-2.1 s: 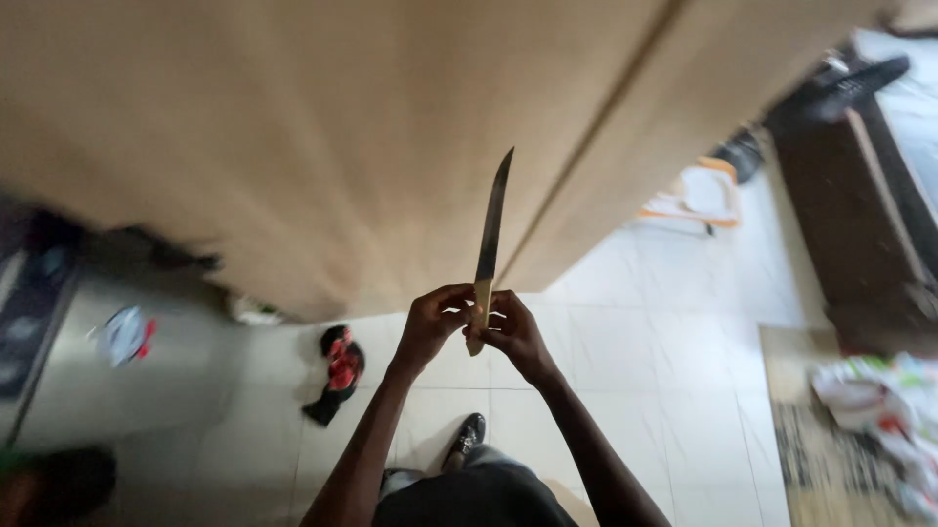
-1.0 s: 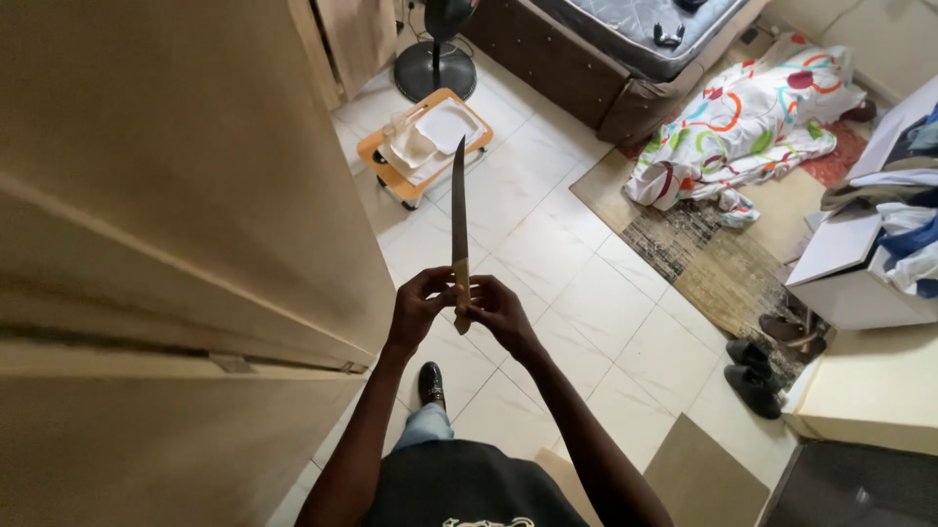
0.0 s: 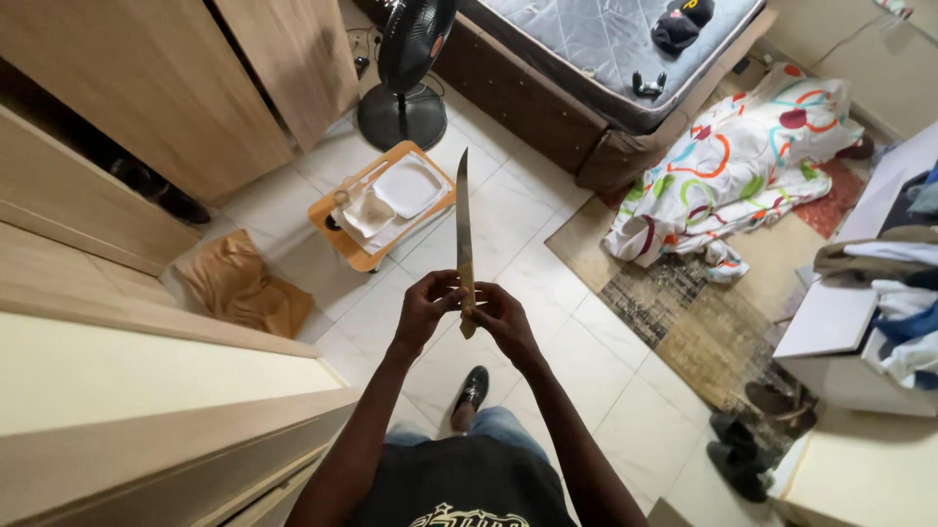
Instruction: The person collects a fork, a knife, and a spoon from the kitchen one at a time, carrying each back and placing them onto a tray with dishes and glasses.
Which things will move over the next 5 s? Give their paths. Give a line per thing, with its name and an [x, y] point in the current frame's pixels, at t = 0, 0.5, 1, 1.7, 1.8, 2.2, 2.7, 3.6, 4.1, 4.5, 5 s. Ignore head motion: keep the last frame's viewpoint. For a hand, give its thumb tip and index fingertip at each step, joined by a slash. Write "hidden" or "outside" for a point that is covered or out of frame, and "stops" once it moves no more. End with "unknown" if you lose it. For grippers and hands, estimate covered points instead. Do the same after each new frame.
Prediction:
kitchen knife with wooden handle: [465, 246] [487, 188] [484, 130] [455, 104] [455, 113] [456, 142] [450, 171] [437, 185] stops
left hand: [463, 291]/[459, 275] [498, 209]/[491, 199] [491, 123]/[485, 123] [464, 83]/[458, 87] [463, 90]/[459, 94] [470, 122]/[462, 126] [461, 169]/[454, 167] [448, 181]/[446, 186] stops
right hand: [467, 309]/[469, 287] [500, 223]/[499, 210] [495, 136]/[494, 132] [470, 88]/[467, 90] [473, 96]/[470, 100] [476, 127]/[474, 125] [461, 159]/[459, 154] [448, 184]/[448, 176] [449, 184]/[449, 178] [447, 183]/[444, 175] [445, 182]/[445, 169]

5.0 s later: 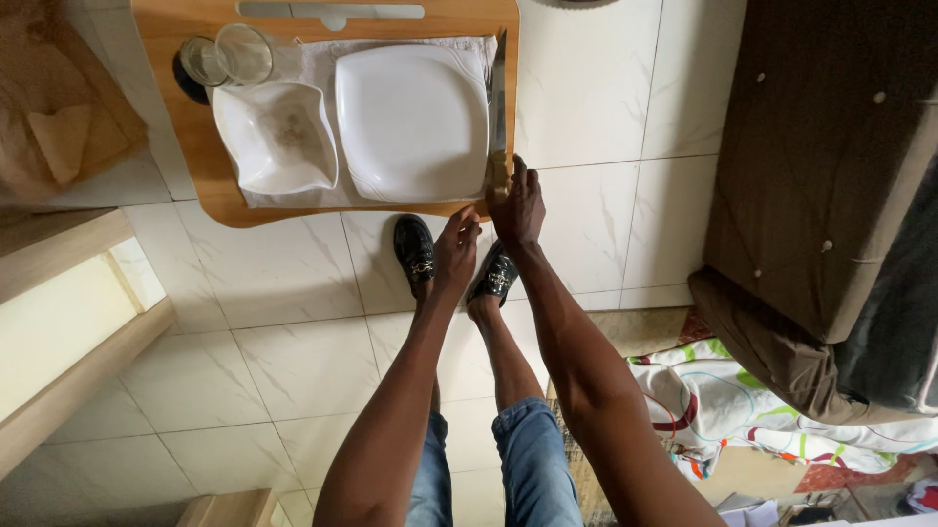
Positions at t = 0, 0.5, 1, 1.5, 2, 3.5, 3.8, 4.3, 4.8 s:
left hand: [476, 220]/[473, 205] [374, 146]/[405, 100] unknown
right hand: [489, 186]/[517, 156] [692, 136]/[656, 80] unknown

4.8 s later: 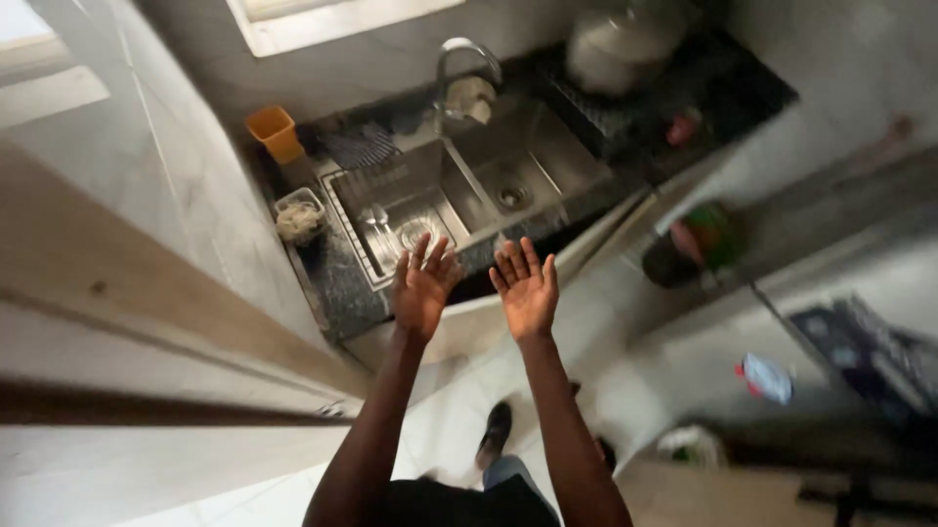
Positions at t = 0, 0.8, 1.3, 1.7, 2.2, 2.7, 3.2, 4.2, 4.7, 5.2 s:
metal spoon with flat handle: [387, 230] [387, 230] [387, 230] [387, 230] [393, 234] [409, 197] [522, 186] [743, 425] outside outside
left hand: [404, 255]/[428, 236] [388, 229]/[395, 218] [401, 223]/[393, 228] [393, 222]/[383, 221] [392, 227]/[383, 223] [410, 193]/[406, 198] [522, 181]/[518, 183] [743, 424]/[746, 424] outside outside
right hand: [552, 258]/[524, 240] [488, 180]/[463, 181] [400, 187]/[398, 186] [384, 206]/[381, 200] [382, 208]/[382, 208] [405, 161]/[405, 165] [543, 150]/[539, 155] [820, 446]/[812, 435] outside outside

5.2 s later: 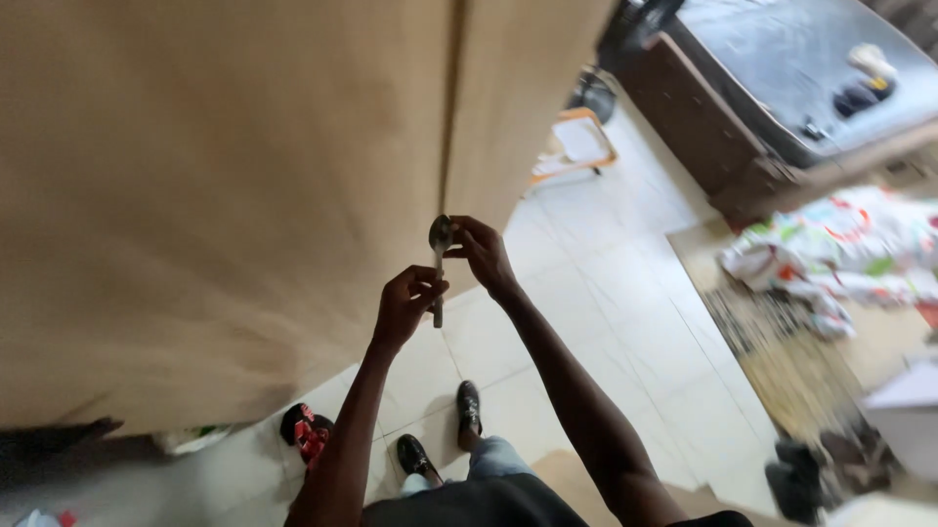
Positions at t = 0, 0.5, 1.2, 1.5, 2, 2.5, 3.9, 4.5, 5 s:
metal spoon with flat handle: [440, 269] [562, 254] [640, 217] [650, 176] [657, 99] [647, 75] [553, 118] [529, 159] [529, 165]
left hand: [445, 284]/[441, 278] [566, 265]/[562, 261] [649, 217]/[642, 223] [656, 175]/[650, 181] [665, 95]/[660, 102] [647, 79]/[642, 84] [558, 123]/[556, 127] [532, 163]/[529, 167] [531, 170]/[527, 172]
right hand: [457, 225]/[442, 221] [595, 222]/[582, 214] [664, 189]/[654, 185] [673, 169]/[657, 171] [664, 119]/[654, 128] [658, 86]/[649, 93] [565, 128]/[560, 130] [538, 168]/[536, 169] [538, 175]/[536, 177]

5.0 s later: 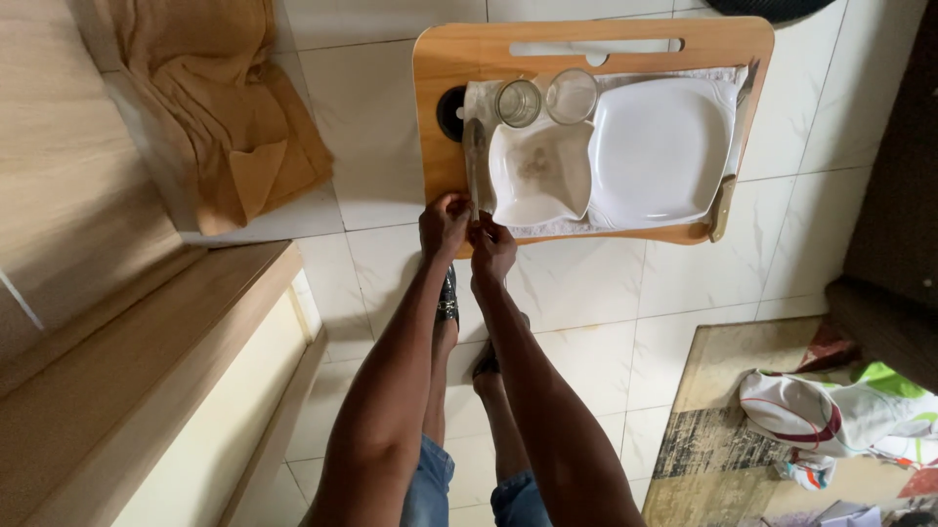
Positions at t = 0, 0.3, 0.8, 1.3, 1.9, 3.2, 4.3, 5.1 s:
right hand: [481, 225]/[480, 216] [480, 218]/[486, 211] [492, 242]/[491, 224] unknown

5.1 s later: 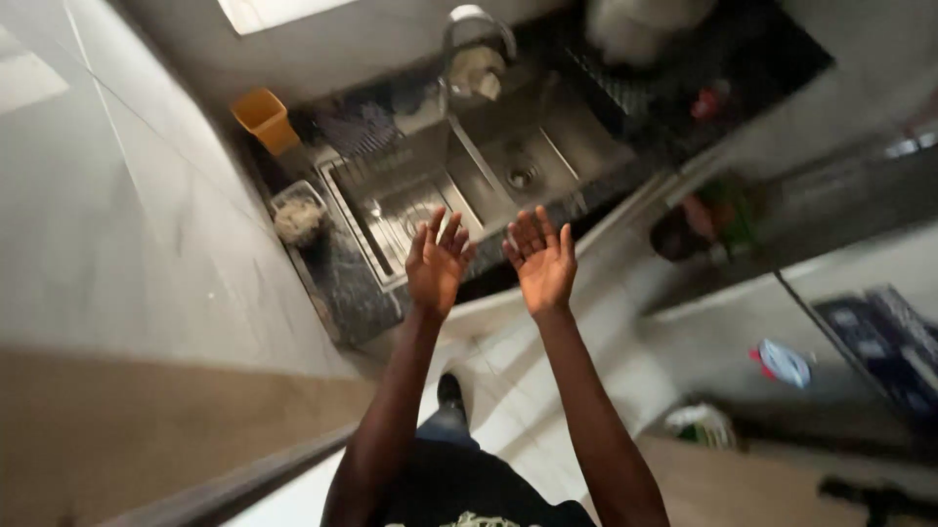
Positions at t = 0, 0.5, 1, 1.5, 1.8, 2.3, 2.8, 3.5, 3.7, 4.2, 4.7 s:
metal spoon with thin handle: [385, 228] [385, 228] [385, 228] [385, 228] [384, 225] [384, 216] [370, 207] [399, 325] [431, 408] outside outside
left hand: [420, 229]/[441, 211] [359, 218]/[372, 200] [362, 214]/[364, 214] [400, 231]/[385, 231] [394, 235]/[383, 234] [387, 212]/[383, 219] [380, 210]/[383, 211] [420, 337]/[416, 336] [456, 422]/[451, 416] outside outside
right hand: [568, 229]/[539, 209] [481, 153]/[455, 149] [404, 157]/[393, 161] [375, 193]/[373, 186] [372, 197]/[369, 194] [370, 187]/[369, 188] [346, 170]/[340, 180] [372, 290]/[356, 292] [401, 379]/[380, 379] outside outside

